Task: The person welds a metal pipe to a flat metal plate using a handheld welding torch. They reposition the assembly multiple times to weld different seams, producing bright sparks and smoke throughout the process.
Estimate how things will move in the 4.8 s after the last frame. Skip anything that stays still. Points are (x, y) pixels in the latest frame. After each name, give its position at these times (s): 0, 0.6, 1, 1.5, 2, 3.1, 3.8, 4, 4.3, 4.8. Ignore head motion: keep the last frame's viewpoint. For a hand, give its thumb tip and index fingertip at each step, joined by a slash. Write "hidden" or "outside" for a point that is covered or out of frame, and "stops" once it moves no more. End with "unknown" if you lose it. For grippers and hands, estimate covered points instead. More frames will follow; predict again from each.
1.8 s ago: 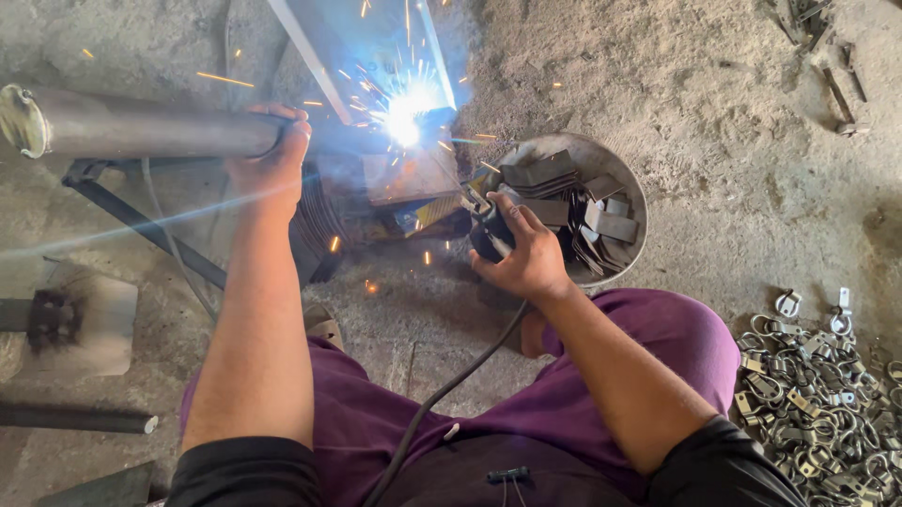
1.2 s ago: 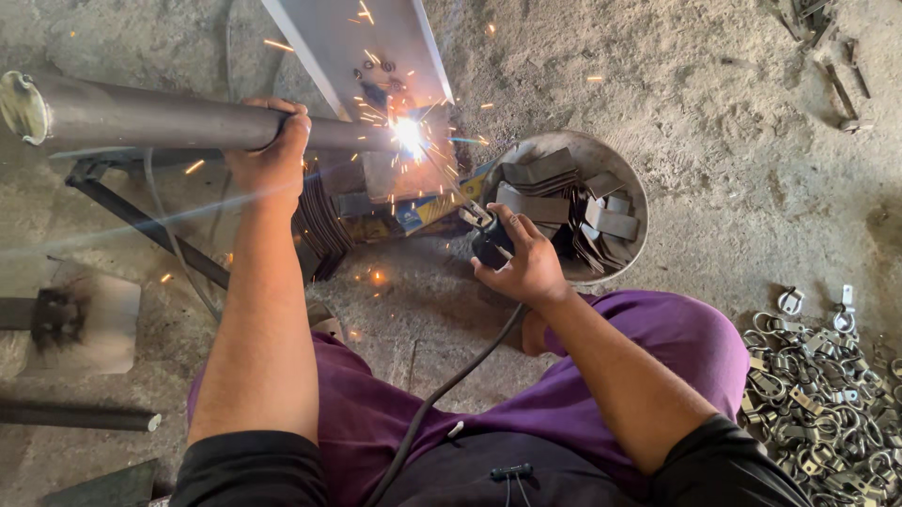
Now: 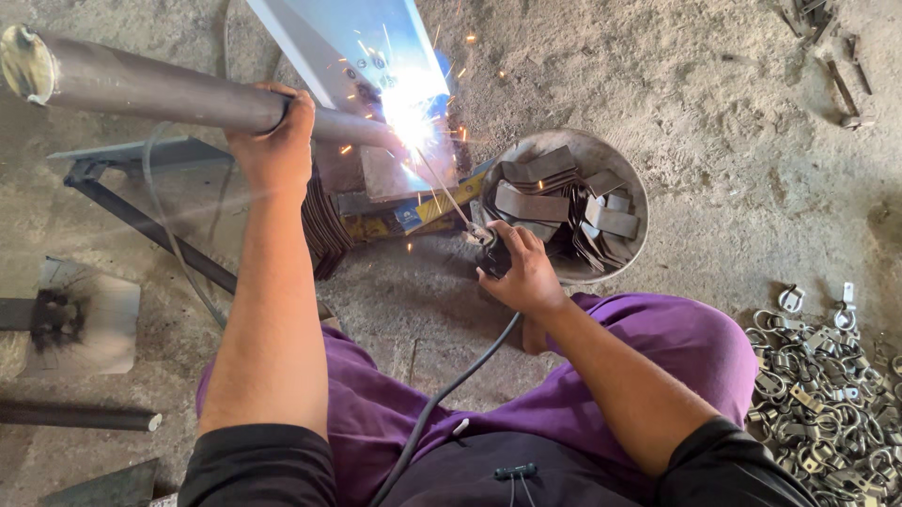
right hand: (480, 274)/(491, 221) (478, 264)/(500, 223) (481, 268)/(497, 225) (479, 277)/(494, 231) (480, 272)/(497, 232) (479, 276)/(490, 232) (472, 276)/(486, 235) (473, 276)/(484, 235) (475, 276)/(483, 238) (475, 272)/(490, 233)

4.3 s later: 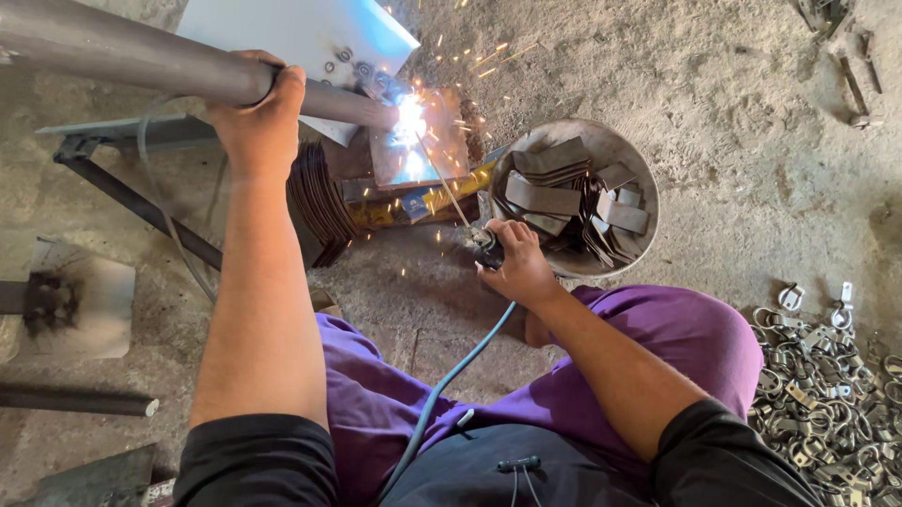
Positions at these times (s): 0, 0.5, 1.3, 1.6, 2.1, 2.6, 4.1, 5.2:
metal pipe with attached plate: (314, 99) (314, 102) (324, 105) (326, 107) (322, 109) (336, 114) (449, 171) (471, 173)
welding electrode holder with cable: (486, 246) (491, 245) (493, 250) (495, 247) (493, 249) (560, 197) (547, 169) (542, 167)
left hand: (296, 69)/(281, 71) (296, 73)/(277, 70) (307, 77)/(294, 80) (308, 81)/(292, 79) (303, 87)/(287, 87) (320, 89)/(303, 82) (463, 264)/(474, 262) (499, 275)/(503, 280)
right hand: (480, 266)/(488, 226) (480, 261)/(496, 222) (486, 268)/(495, 229) (488, 266)/(503, 226) (486, 270)/(498, 230) (525, 216)/(583, 166) (520, 209)/(560, 131) (523, 203)/(548, 127)

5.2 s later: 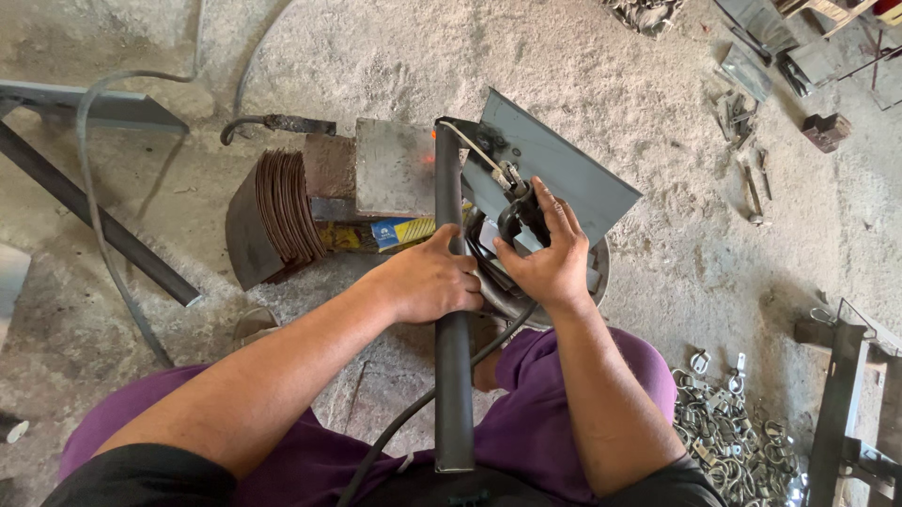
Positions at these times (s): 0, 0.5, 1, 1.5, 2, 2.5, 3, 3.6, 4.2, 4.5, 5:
metal pipe with attached plate: (448, 200) (457, 202) (457, 203) (466, 206) (461, 209) (458, 207) (451, 207) (448, 207) (437, 209) stops
welding electrode holder with cable: (523, 208) (527, 210) (534, 210) (537, 216) (535, 217) (531, 216) (531, 215) (521, 221) (524, 223) (509, 229) (500, 233)
left hand: (465, 302)/(465, 307) (466, 297)/(463, 306) (467, 305)/(470, 311) (465, 303)/(469, 311) (461, 304)/(463, 311) (459, 301)/(457, 311) (451, 301)/(456, 312) (448, 302)/(452, 310) (436, 311)/(443, 312) (442, 308)/(451, 307) (440, 302)/(450, 305)
right hand: (499, 238)/(535, 175) (504, 241)/(539, 179) (509, 240)/(550, 181) (513, 243)/(550, 186) (509, 245)/(548, 191) (508, 244)/(547, 187) (504, 242)/(545, 187) (498, 246)/(535, 192) (500, 251)/(538, 199) (492, 256)/(524, 201) (482, 253)/(514, 203)

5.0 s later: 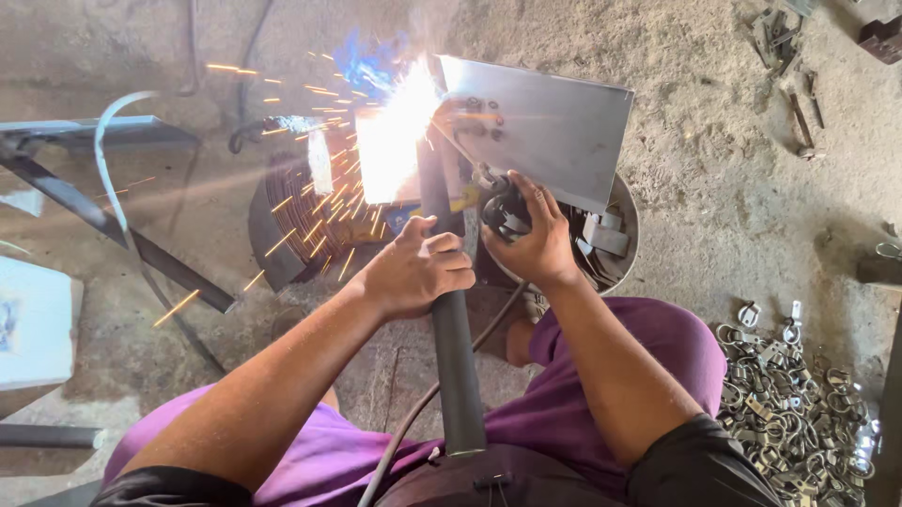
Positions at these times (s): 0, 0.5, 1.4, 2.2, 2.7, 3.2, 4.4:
welding electrode holder with cable: (503, 204) (505, 207) (502, 205) (504, 201) (502, 200) (500, 197) (508, 186)

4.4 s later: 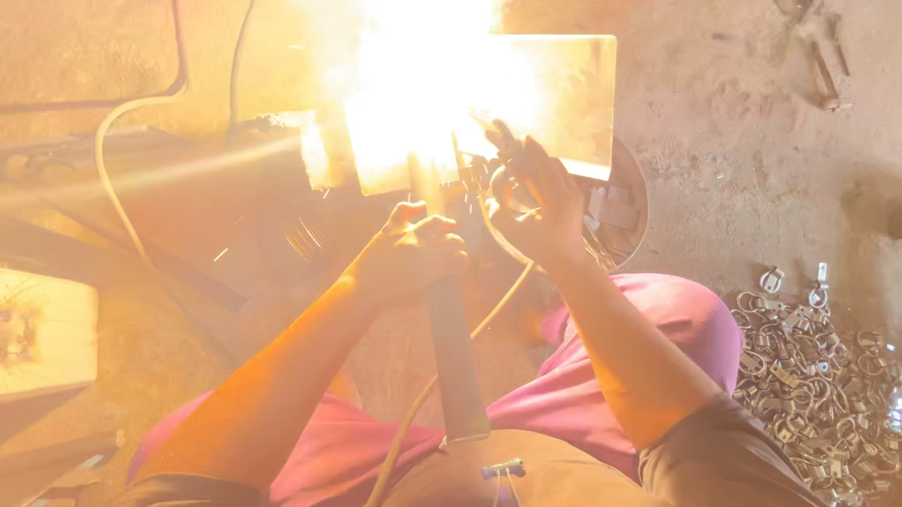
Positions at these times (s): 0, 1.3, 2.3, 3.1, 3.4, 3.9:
metal pipe with attached plate: (424, 173) (425, 175) (428, 186) (417, 181) (409, 184) (381, 180)
welding electrode holder with cable: (513, 163) (510, 165) (511, 168) (502, 166) (516, 176) (493, 181)
left hand: (441, 264)/(459, 261) (447, 274)/(457, 269) (446, 273)/(458, 270) (431, 271)/(448, 266) (432, 267)/(442, 256) (385, 246)/(374, 237)
right hand: (495, 197)/(525, 136) (491, 203)/(519, 131) (495, 202)/(524, 141) (486, 200)/(508, 141) (488, 204)/(536, 139) (468, 212)/(509, 150)

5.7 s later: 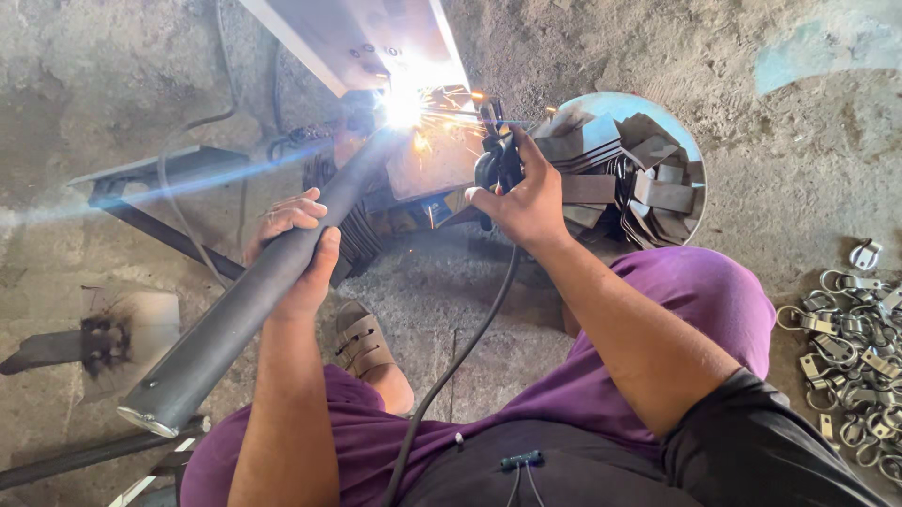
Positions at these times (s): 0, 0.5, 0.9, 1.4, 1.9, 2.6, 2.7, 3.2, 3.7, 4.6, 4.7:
metal pipe with attached plate: (352, 177) (343, 183) (336, 188) (338, 184) (329, 182) (334, 193) (331, 184) (320, 184) (318, 185) (321, 182) (321, 177)
welding electrode holder with cable: (498, 158) (490, 164) (500, 166) (483, 165) (478, 162) (475, 165) (472, 160) (472, 151) (464, 158) (508, 157) (536, 163)
left hand: (336, 229)/(309, 223) (324, 234)/(303, 230) (326, 229)/(309, 223) (324, 235)/(297, 229) (317, 231)/(291, 222) (319, 245)/(300, 225) (322, 237)/(291, 224) (310, 237)/(278, 229) (310, 236)/(283, 233) (313, 214)/(290, 208) (312, 199)/(294, 195)
right hand: (472, 193)/(507, 128) (462, 197)/(487, 143) (470, 189)/(494, 132) (456, 199)/(491, 134) (451, 195)/(475, 141) (448, 196)/(463, 150) (450, 197)/(467, 150) (446, 189)/(473, 123) (439, 192)/(479, 119) (472, 191)/(512, 123) (499, 192)/(544, 130)

